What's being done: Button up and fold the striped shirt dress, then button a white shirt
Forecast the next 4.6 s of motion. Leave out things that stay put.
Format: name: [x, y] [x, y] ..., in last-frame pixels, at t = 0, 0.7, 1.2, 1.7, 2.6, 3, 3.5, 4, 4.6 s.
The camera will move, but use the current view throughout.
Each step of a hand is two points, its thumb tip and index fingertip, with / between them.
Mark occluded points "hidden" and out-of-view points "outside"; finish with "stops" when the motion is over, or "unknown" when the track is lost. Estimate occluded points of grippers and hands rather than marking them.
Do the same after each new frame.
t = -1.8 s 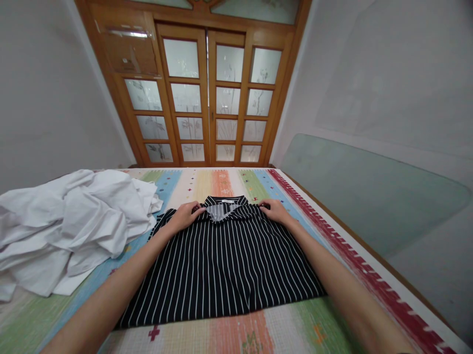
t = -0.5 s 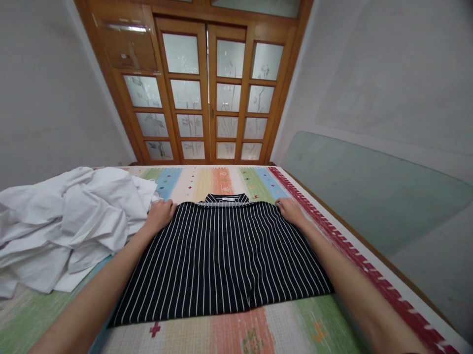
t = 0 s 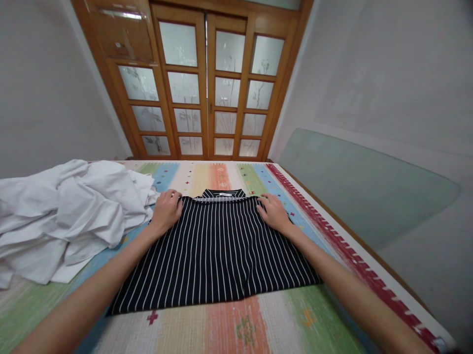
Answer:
left hand: [181, 202]/[182, 200] [185, 246]/[188, 232] [173, 292]/[187, 258] [163, 298]/[182, 279] [200, 238]/[202, 225] [214, 214]/[214, 203] [209, 210]/[208, 202] [189, 209]/[188, 203] [168, 219]/[167, 210]
right hand: [258, 207]/[255, 202] [280, 265]/[272, 239] [295, 294]/[281, 256] [317, 278]/[319, 289] [239, 236]/[235, 224] [226, 211]/[224, 198] [238, 209]/[236, 201] [257, 206]/[255, 201] [267, 220]/[264, 206]

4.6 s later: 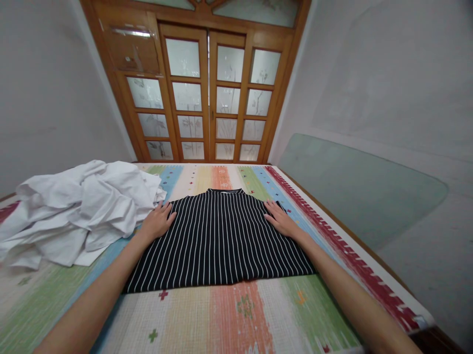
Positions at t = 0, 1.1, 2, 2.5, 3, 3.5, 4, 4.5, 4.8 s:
black and white striped shirt dress: [223, 237] [223, 237] [223, 237] [219, 236] [219, 238] [221, 239] [244, 231] [236, 230] [236, 230]
left hand: [175, 214]/[174, 207] [197, 242]/[198, 223] [248, 266]/[245, 238] [250, 287]/[245, 236] [254, 284]/[255, 265] [256, 288]/[251, 278] [203, 246]/[213, 248] [191, 216]/[183, 211] [199, 215]/[188, 207]
right hand: [265, 216]/[263, 204] [256, 267]/[250, 236] [222, 209]/[221, 201] [218, 199]/[221, 191] [217, 197]/[221, 191] [227, 202]/[232, 198] [256, 203]/[266, 204] [258, 204]/[265, 192] [257, 207]/[258, 192]

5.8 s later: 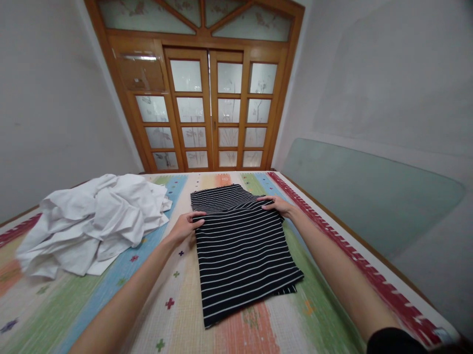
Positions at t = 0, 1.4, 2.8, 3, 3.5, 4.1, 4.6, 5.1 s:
black and white striped shirt dress: [240, 241] [232, 216] [225, 249] stops
left hand: [208, 222]/[207, 215] [191, 187]/[189, 187] [196, 210]/[193, 214] [195, 211]/[193, 213] [227, 244]/[226, 235] [249, 286]/[251, 279] [252, 280]/[257, 259] [197, 228]/[193, 216]
right hand: [261, 209]/[257, 201] [269, 183]/[271, 178] [253, 213]/[257, 212] [252, 214]/[255, 213] [265, 222]/[262, 209] [269, 211]/[265, 207] [268, 223]/[262, 214] [223, 299]/[210, 268]

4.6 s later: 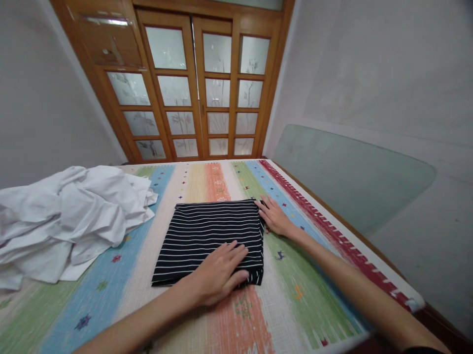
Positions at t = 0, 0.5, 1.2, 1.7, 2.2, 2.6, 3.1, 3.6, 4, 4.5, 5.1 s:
black and white striped shirt dress: [214, 238] [216, 240] [231, 226] [239, 224] [240, 228] [246, 233] [249, 231] [257, 218] [268, 200] stops
left hand: [244, 273]/[248, 252] [185, 222]/[181, 210] [181, 226]/[188, 225] [200, 257]/[197, 266] [203, 270]/[202, 279] [242, 263]/[240, 251] [243, 257]/[236, 234] [256, 240]/[247, 223] [270, 217]/[260, 205] [269, 209]/[261, 198] [242, 220]/[238, 208]
right hand: [259, 213]/[253, 204] [214, 295]/[199, 265] [269, 233]/[255, 236] [248, 269]/[233, 247] [280, 259]/[257, 258] [265, 253]/[257, 243] [252, 246]/[254, 226] [261, 227]/[263, 213] [271, 202]/[277, 194] [272, 192]/[279, 187] [275, 204]/[276, 196]

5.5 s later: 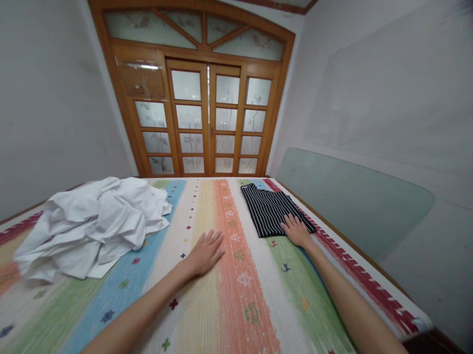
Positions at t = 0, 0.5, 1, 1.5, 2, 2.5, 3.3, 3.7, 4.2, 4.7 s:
white long-sleeved shirt: [118, 213] [118, 213] [118, 213] [118, 213] [118, 213] [124, 212] [157, 227] [198, 233] stops
left hand: [225, 250]/[224, 236] [223, 253]/[223, 240] [223, 253]/[223, 240] [222, 253]/[223, 240] [204, 238]/[207, 230] [142, 210]/[141, 200] [233, 215]/[239, 204] [201, 232]/[206, 226] [205, 227]/[203, 231] [203, 231]/[198, 236]
right hand: [282, 224]/[285, 216] [283, 228]/[283, 222] [259, 234]/[260, 222] [250, 218]/[250, 209] [257, 215]/[253, 208] [250, 218]/[248, 208] [224, 194]/[221, 192] [265, 187]/[266, 186] [226, 273]/[227, 259] [246, 231]/[246, 233]

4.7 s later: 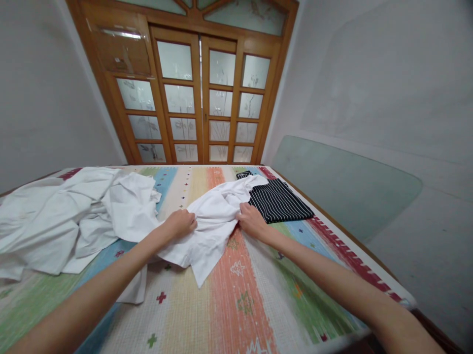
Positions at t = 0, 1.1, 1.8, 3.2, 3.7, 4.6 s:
white long-sleeved shirt: [192, 224] [200, 251] [204, 254] [203, 253] [197, 243] [205, 227]
left hand: [194, 221]/[189, 227] [204, 217]/[208, 206] [199, 219]/[193, 216] [177, 206]/[160, 212] [148, 179]/[151, 191] [183, 197]/[173, 187]
right hand: [239, 220]/[239, 223] [230, 235]/[233, 232] [226, 199]/[225, 203] [238, 201]/[249, 208] [254, 212]/[251, 212] [237, 178]/[236, 175]

